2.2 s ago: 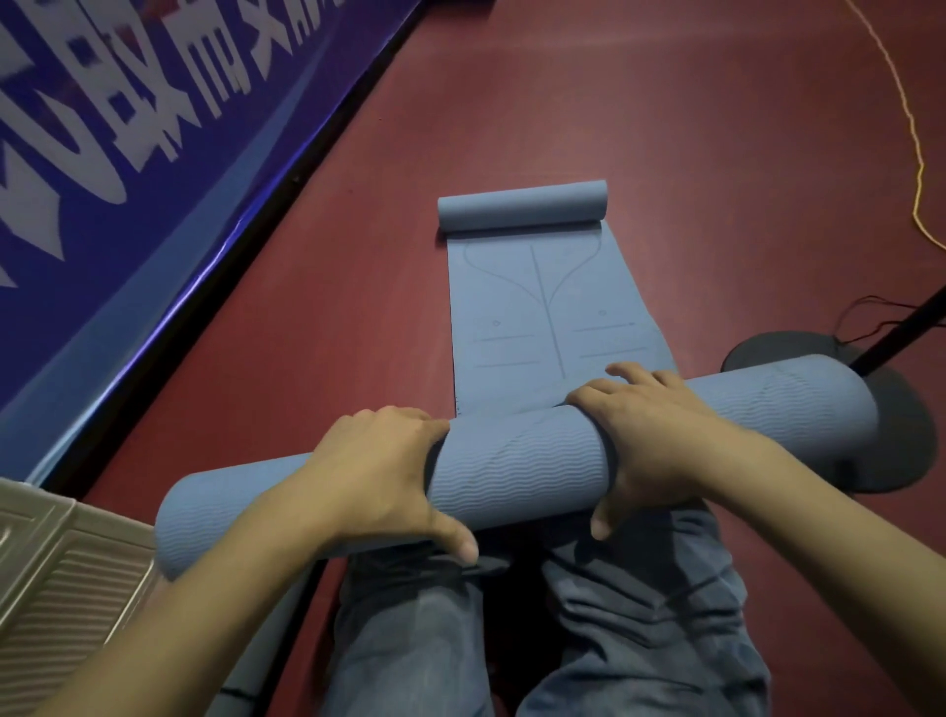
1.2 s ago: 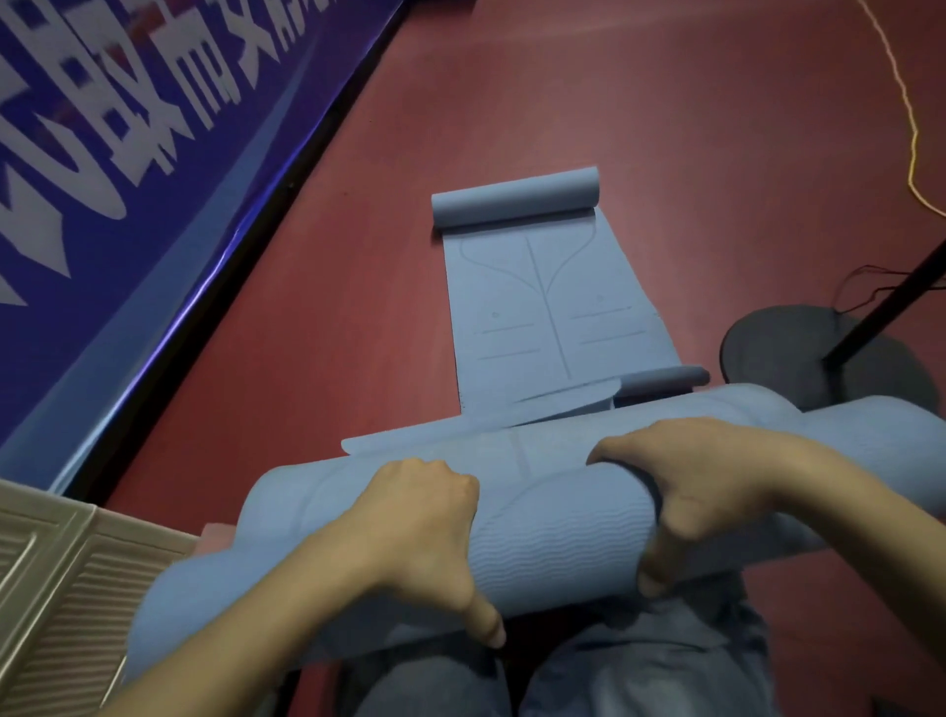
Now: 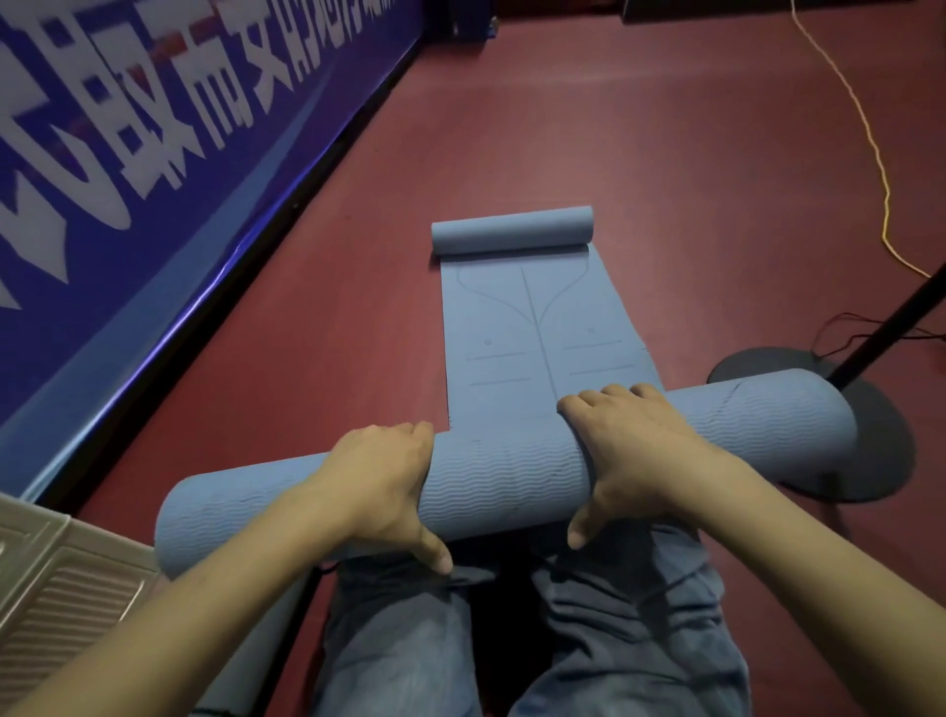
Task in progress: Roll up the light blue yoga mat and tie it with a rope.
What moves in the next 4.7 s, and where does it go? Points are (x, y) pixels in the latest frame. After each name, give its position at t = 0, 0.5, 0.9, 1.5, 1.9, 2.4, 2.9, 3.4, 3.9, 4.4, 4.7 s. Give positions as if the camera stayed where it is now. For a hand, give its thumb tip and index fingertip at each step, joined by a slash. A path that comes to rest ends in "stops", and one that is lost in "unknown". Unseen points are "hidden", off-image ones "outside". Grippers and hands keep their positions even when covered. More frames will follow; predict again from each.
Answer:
light blue yoga mat: (507, 473) (535, 584) (534, 554) (506, 489) (496, 467) (526, 485) (506, 547) (499, 558) (498, 506) (499, 479) (508, 472)
left hand: (453, 573)/(422, 465) (467, 704)/(421, 598) (476, 666)/(461, 561) (447, 458)/(418, 461) (453, 556)/(413, 464) (465, 566)/(437, 476) (454, 648)/(420, 540) (454, 650)/(445, 554) (451, 488)/(449, 450) (471, 587)/(423, 465) (471, 562)/(430, 464)
right hand: (568, 555)/(575, 443) (660, 688)/(623, 555) (624, 633)/(608, 498) (557, 407)/(575, 406) (526, 419)/(580, 436) (525, 417)/(601, 431) (519, 439)/(609, 484) (529, 462)/(596, 484) (550, 418)/(619, 442) (528, 396)/(567, 420) (530, 386)/(573, 404)

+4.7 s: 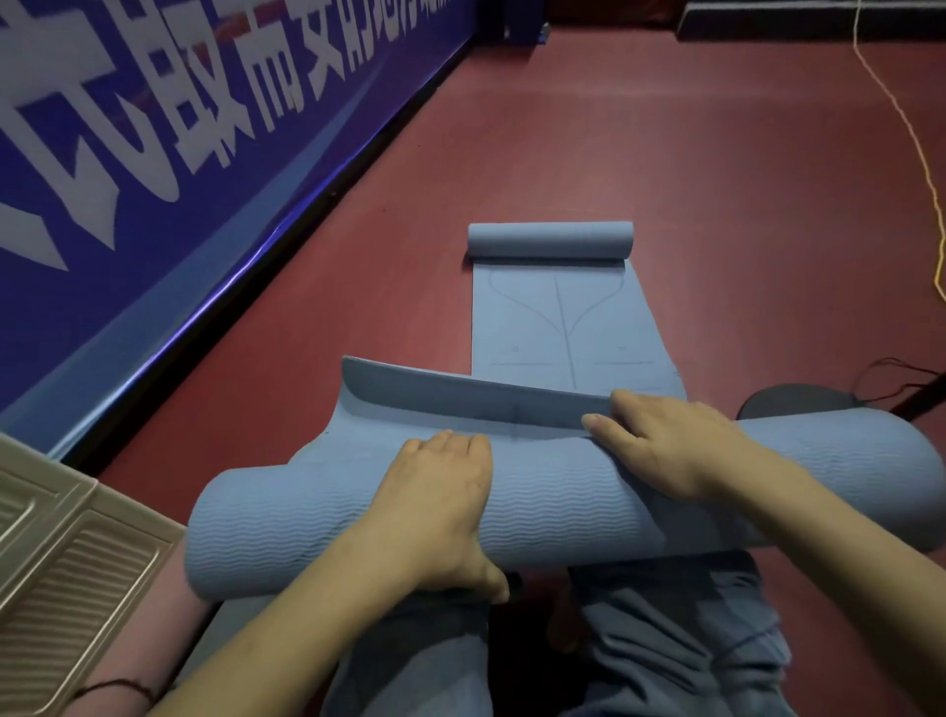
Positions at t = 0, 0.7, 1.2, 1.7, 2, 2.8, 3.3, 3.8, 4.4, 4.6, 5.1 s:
light blue yoga mat: (559, 500) (544, 615) (551, 554) (532, 509) (517, 491) (546, 531) (548, 584) (546, 522) (557, 503) (569, 560) (566, 634)
left hand: (513, 591)/(478, 481) outside/(479, 617) (488, 569)/(500, 487) (489, 450)/(479, 461) (512, 578)/(471, 392) (506, 635)/(482, 527) (481, 627)/(513, 537) (500, 482)/(502, 444) (509, 611)/(486, 476) (498, 669)/(467, 532) (490, 705)/(506, 598)
right hand: (588, 412)/(630, 436) (578, 519)/(600, 538) (633, 458)/(678, 500) (611, 466)/(616, 445) (596, 414)/(621, 450) (583, 430)/(639, 470) (606, 461)/(655, 486) (623, 437)/(624, 439) (607, 412)/(622, 435) (599, 453)/(634, 485) (595, 467)/(645, 490)

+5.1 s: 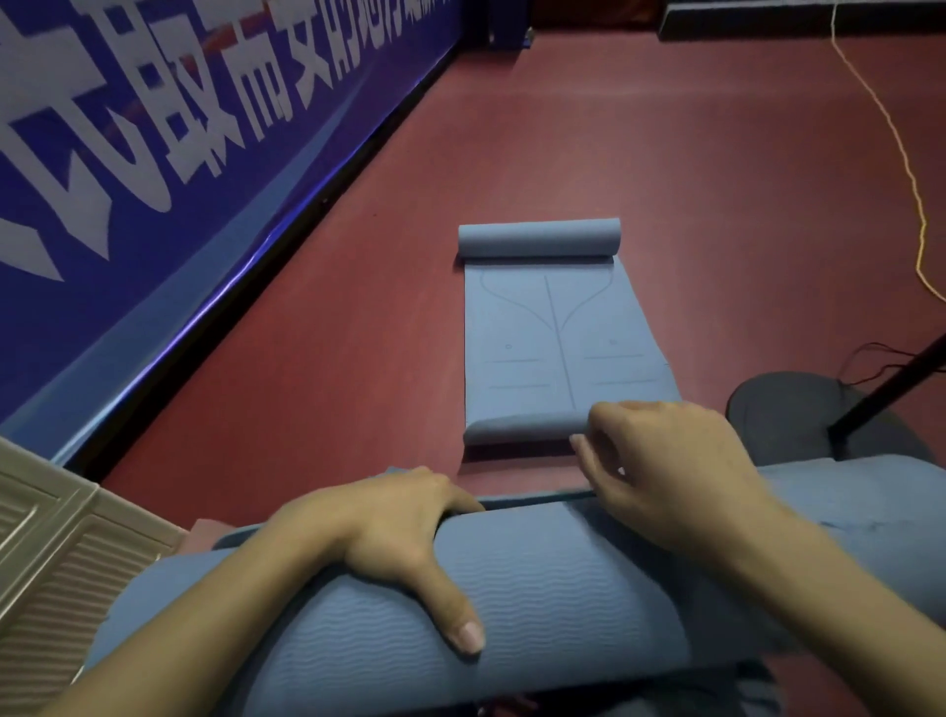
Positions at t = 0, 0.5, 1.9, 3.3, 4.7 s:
light blue yoga mat: (554, 599) (531, 507) (517, 452) (536, 557) (536, 557)
black rope loop: hidden hidden hidden (345, 505) (413, 386)
left hand: (475, 648)/(493, 560) (465, 437)/(435, 423) (499, 516)/(496, 419) (365, 527)/(361, 537) (405, 383)/(395, 399)
right hand: (571, 434)/(617, 452) (571, 618)/(519, 453) (521, 510)/(550, 456) (427, 461)/(440, 469) (402, 373)/(383, 367)

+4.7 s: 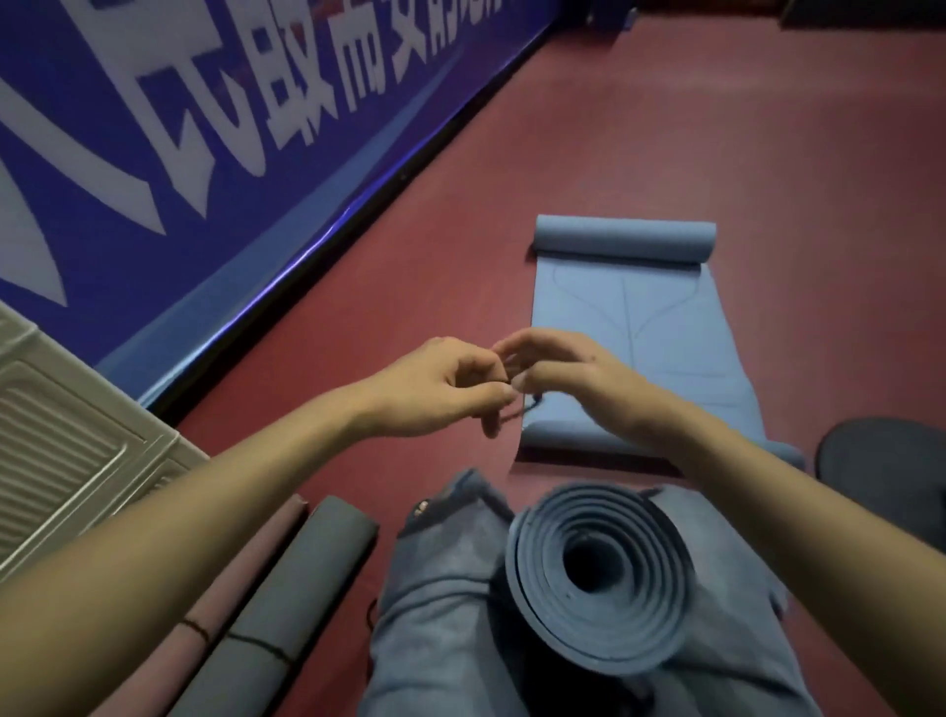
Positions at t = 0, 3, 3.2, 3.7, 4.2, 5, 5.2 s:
light blue yoga mat: (599, 591) (552, 480) (585, 426) (376, 319) (209, 567) (185, 595) (185, 595)
black rope loop: (522, 399) (576, 528) (617, 487) hidden hidden hidden (206, 645)
left hand: (512, 394)/(498, 410) (541, 553)/(530, 494) (601, 510)/(540, 426) (399, 422)/(320, 338) (217, 613)/(160, 544) (456, 415)/(439, 425) (549, 439)/(533, 438)
right hand: (516, 385)/(491, 373) (602, 560)/(608, 532) (580, 534)/(582, 505) (558, 556)/(561, 494) (564, 563)/(566, 525) (572, 508)/(585, 510) (612, 489)/(625, 495)

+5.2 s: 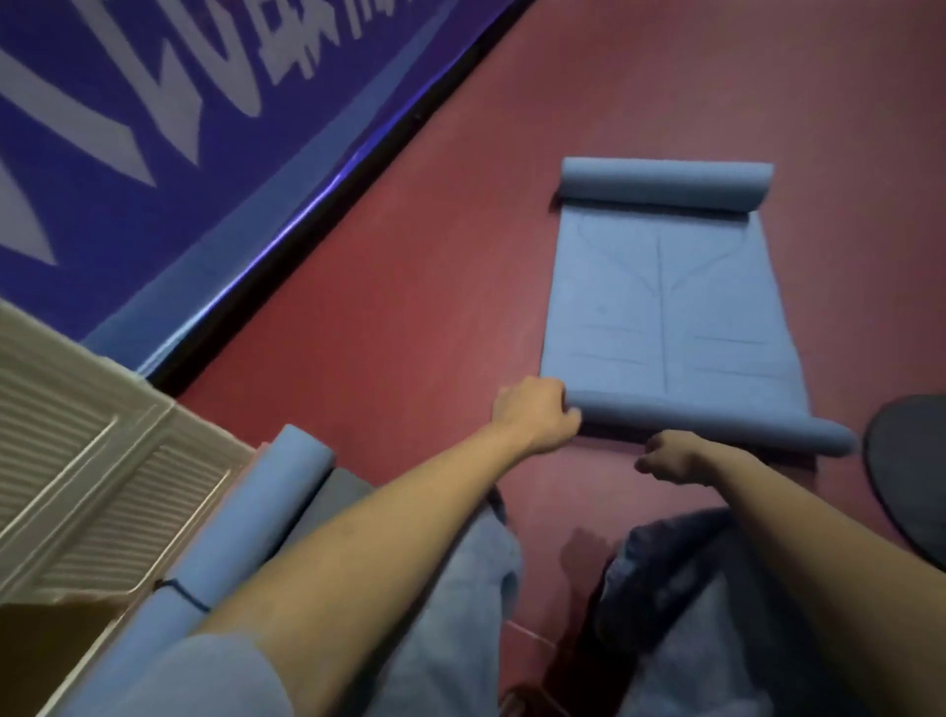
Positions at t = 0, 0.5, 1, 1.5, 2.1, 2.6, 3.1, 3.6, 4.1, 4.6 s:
light blue yoga mat with 361° logo: (662, 299) (682, 285) (689, 290) (707, 270) (670, 459) (644, 511) (646, 499) (645, 508) (647, 498) (654, 501)
left hand: (568, 414)/(551, 413) (597, 414)/(583, 384) (602, 416)/(602, 418) (591, 352)/(595, 352) (374, 528)/(376, 512) (483, 632)/(467, 603) (498, 600)/(483, 568) (492, 608)/(466, 599) (500, 619)/(471, 586) (503, 570)/(476, 575)
right hand: (637, 469)/(651, 476) (660, 392)/(674, 407) (672, 383)/(678, 388) (753, 415)/(741, 348) (907, 694)/(938, 711) outside (832, 696)/(865, 697) outside/(828, 698) outside/(831, 695) (836, 690)/(820, 692)

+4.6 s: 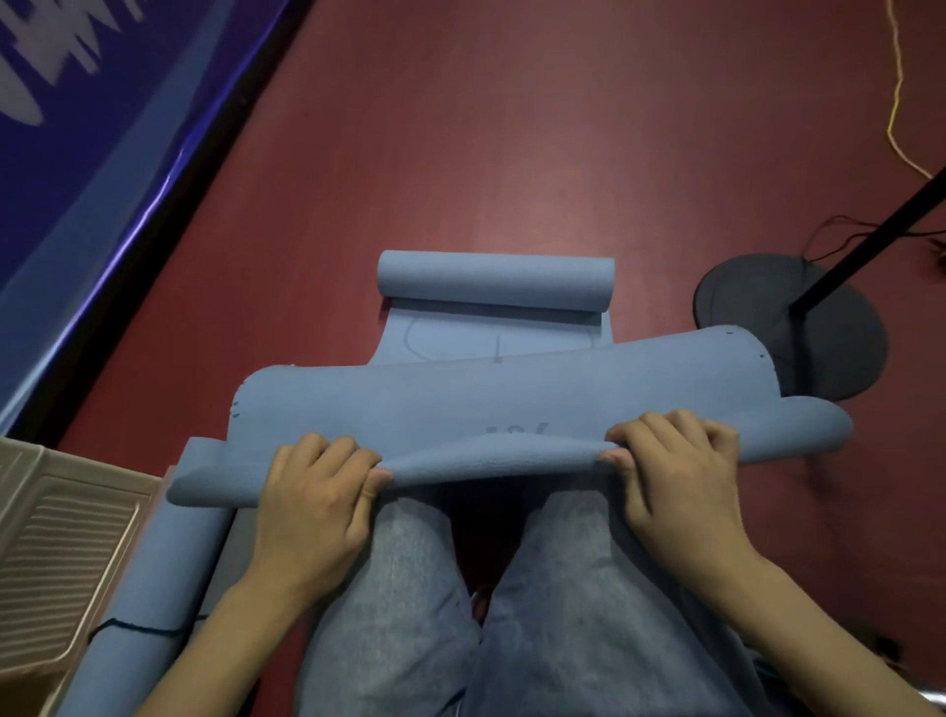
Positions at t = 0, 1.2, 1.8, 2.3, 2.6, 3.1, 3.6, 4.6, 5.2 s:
light blue yoga mat with 361° logo: (500, 377) (505, 387) (504, 386) (501, 398) (507, 399) (504, 394) (507, 389) (506, 375) (504, 369)
left hand: (379, 459)/(366, 478) (392, 514)/(402, 497) (411, 480)/(400, 476) (415, 497)/(387, 500) (425, 492)/(398, 499) (439, 531)/(392, 501) (429, 484)/(393, 489) (415, 484)/(413, 415) (443, 478)/(413, 417)
right hand: (617, 443)/(617, 453) (604, 520)/(650, 511) (610, 455)/(624, 447) (612, 511)/(618, 504) (604, 536)/(627, 503) (601, 492)/(599, 461) (606, 478)/(610, 472) (587, 412)/(605, 415) (538, 433)/(595, 407)

